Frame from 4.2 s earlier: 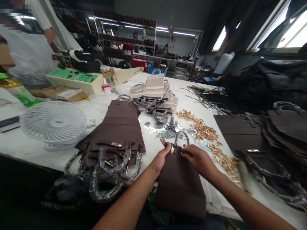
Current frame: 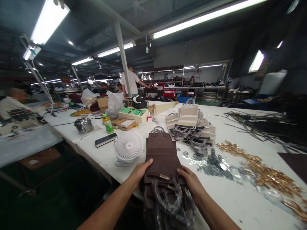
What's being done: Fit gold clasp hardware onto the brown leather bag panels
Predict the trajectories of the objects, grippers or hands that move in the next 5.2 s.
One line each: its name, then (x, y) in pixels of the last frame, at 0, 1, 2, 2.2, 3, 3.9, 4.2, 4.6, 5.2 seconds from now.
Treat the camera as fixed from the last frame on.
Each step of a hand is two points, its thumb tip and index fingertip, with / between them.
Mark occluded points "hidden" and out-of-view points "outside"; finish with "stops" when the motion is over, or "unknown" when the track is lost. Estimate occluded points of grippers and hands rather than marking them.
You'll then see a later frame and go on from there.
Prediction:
stack of brown leather bag panels: (163, 167) outside hidden hidden outside outside (245, 221) (250, 222) outside
left hand: (153, 159)/(156, 165) (220, 200)/(224, 164) unknown
right hand: (177, 168)/(176, 164) (226, 225)/(208, 187) outside unknown

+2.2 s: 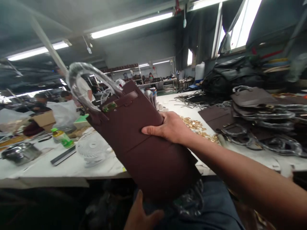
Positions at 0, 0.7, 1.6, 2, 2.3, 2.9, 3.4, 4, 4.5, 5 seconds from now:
stack of brown leather bag panels: (141, 146) (165, 166) (175, 164) (170, 157) (171, 157) (173, 168) stops
small gold clasp: hidden hidden hidden hidden hidden (199, 141) (163, 144) (163, 145) (160, 146) (157, 148)
left hand: (162, 214)/(155, 197) (177, 203)/(172, 191) (167, 158)/(165, 145) (165, 151)/(166, 138) (165, 151)/(164, 138) (161, 150)/(157, 143) (158, 149)/(156, 149) (155, 151)/(156, 147) (153, 149)/(150, 145) (150, 150)/(151, 151)
right hand: (144, 132)/(149, 126) (180, 172)/(180, 166) (186, 158)/(189, 160) (173, 145)/(172, 135) (178, 143)/(177, 133) (198, 143)/(202, 145) (164, 147)/(165, 147) (165, 149)/(164, 147) (161, 149)/(162, 148) (159, 152)/(159, 150)

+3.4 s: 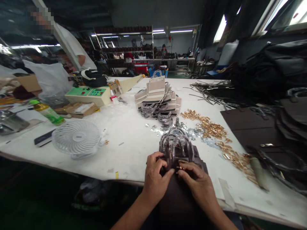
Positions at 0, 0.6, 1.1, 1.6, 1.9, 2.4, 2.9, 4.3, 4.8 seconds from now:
small gold clasp: (180, 168) (181, 171) (174, 171) (168, 175) (171, 176) (174, 174) (172, 172) (187, 171) (187, 171)
left hand: (168, 168)/(166, 170) (164, 172)/(166, 167) (162, 171)/(157, 159) (157, 170)/(157, 167) (161, 172)/(162, 172) (170, 173)/(170, 175) (170, 171)/(172, 172) (178, 165)/(177, 150) (191, 161)/(192, 161)
right hand: (180, 170)/(179, 167) (181, 175)/(179, 168) (175, 174)/(175, 168) (171, 177)/(170, 172) (173, 178)/(172, 173) (177, 177)/(176, 173) (176, 174)/(175, 174) (251, 176)/(244, 172) (245, 179)/(244, 176)

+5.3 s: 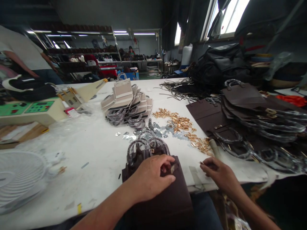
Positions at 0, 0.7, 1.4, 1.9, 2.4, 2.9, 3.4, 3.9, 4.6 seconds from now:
small gold clasp: (202, 164) (181, 161) (179, 170) (178, 168) (173, 166) (172, 167) (171, 167) (171, 168) (170, 164)
left hand: (170, 177)/(175, 162) (175, 164)/(176, 161) (174, 167)/(182, 159) (174, 164)/(183, 161) (170, 159)/(178, 157) (163, 163)/(170, 158) (164, 163)/(172, 159) (165, 162)/(172, 160) (172, 164)/(175, 161)
right hand: (200, 166)/(203, 167) (182, 163)/(183, 164) (183, 176)/(180, 171) (181, 175)/(179, 172) (176, 172)/(175, 170) (175, 174)/(173, 173) (173, 174)/(172, 172) (172, 173)/(167, 168) (167, 169)/(167, 164)

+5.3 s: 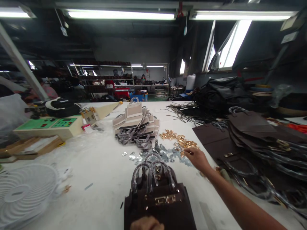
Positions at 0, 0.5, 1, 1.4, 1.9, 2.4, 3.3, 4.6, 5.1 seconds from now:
small gold clasp: (183, 153) (173, 145) (178, 188) (165, 227) (166, 223) (166, 223) (164, 224) (164, 226) (168, 220)
right hand: (186, 152)/(184, 152) (174, 144)/(174, 145) (178, 183)/(180, 187) (172, 229)/outside (169, 226)/outside (170, 229)/(170, 223) (168, 227)/outside (169, 221)/(167, 227) (172, 223)/(169, 219)

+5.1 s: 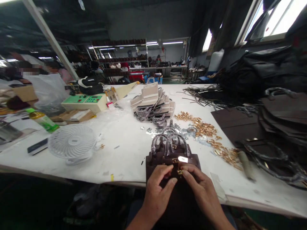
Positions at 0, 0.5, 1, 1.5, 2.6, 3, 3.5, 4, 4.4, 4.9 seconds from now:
small gold clasp: (180, 172) (171, 179) (190, 167) (183, 163) (178, 162) (178, 163) (177, 163) (177, 166) (176, 165) (175, 164)
left hand: (172, 178)/(173, 168) (164, 170)/(153, 154) (169, 161)/(167, 158) (162, 160)/(172, 159) (160, 157)/(174, 160) (161, 157)/(174, 159) (161, 157)/(174, 159) (161, 156)/(174, 157) (160, 157)/(170, 155) (159, 157)/(174, 158)
right hand: (184, 173)/(180, 172) (177, 177)/(172, 177) (193, 171)/(191, 167) (187, 166)/(183, 163) (181, 163)/(174, 161) (181, 163)/(175, 162) (179, 164)/(176, 165) (177, 167)/(177, 168) (178, 167)/(176, 168) (179, 167)/(173, 162)

